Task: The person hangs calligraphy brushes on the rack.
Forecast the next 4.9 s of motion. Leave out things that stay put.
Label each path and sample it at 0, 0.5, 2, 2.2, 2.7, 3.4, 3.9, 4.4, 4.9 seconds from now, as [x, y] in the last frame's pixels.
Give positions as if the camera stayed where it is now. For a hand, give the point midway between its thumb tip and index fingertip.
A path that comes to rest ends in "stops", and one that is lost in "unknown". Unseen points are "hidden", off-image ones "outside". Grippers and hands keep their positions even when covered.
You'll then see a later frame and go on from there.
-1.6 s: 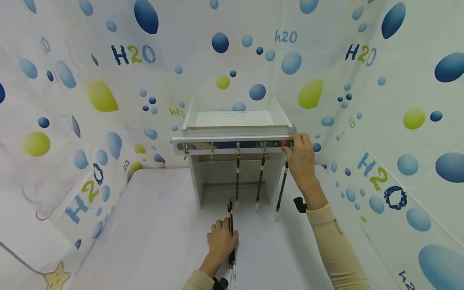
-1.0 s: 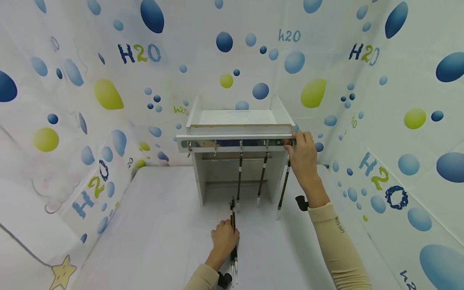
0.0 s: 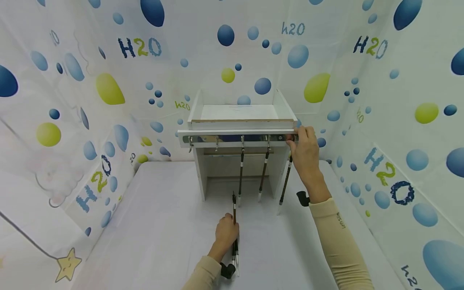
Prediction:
brown calligraphy brush with white tip: [235, 232] [231, 229] [219, 199] [218, 197] [216, 196] [214, 195] [214, 193] [215, 187] [217, 178]
left hand: [229, 221] [225, 217] [214, 186] [213, 184] [211, 182] [208, 180] [209, 178] stops

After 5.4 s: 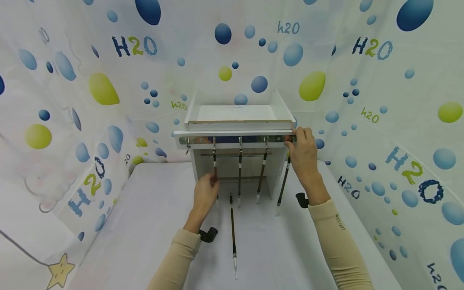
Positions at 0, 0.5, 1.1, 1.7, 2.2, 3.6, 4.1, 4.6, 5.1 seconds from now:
dark brown calligraphy brush with white tip: [233, 235] [233, 235] [233, 235] [233, 235] [233, 235] [233, 234] [232, 232] [231, 227] [230, 218]
left hand: [213, 179] [212, 178] [209, 187] [217, 212] [223, 222] [227, 227] [227, 224] [225, 221] [225, 215]

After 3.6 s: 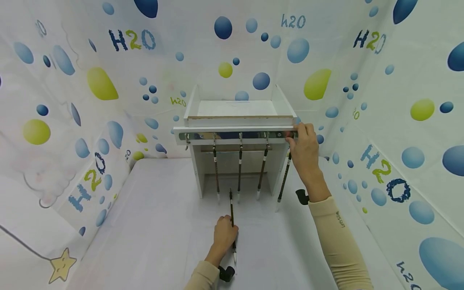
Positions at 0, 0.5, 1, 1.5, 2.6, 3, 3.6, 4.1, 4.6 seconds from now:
dark brown calligraphy brush with white tip: [233, 230] [232, 228] [231, 223] [230, 215] [211, 197] [201, 196] [197, 194] [194, 193] [192, 187]
left hand: [227, 223] [227, 221] [225, 218] [225, 212] [206, 199] [197, 198] [193, 196] [190, 193] [187, 190]

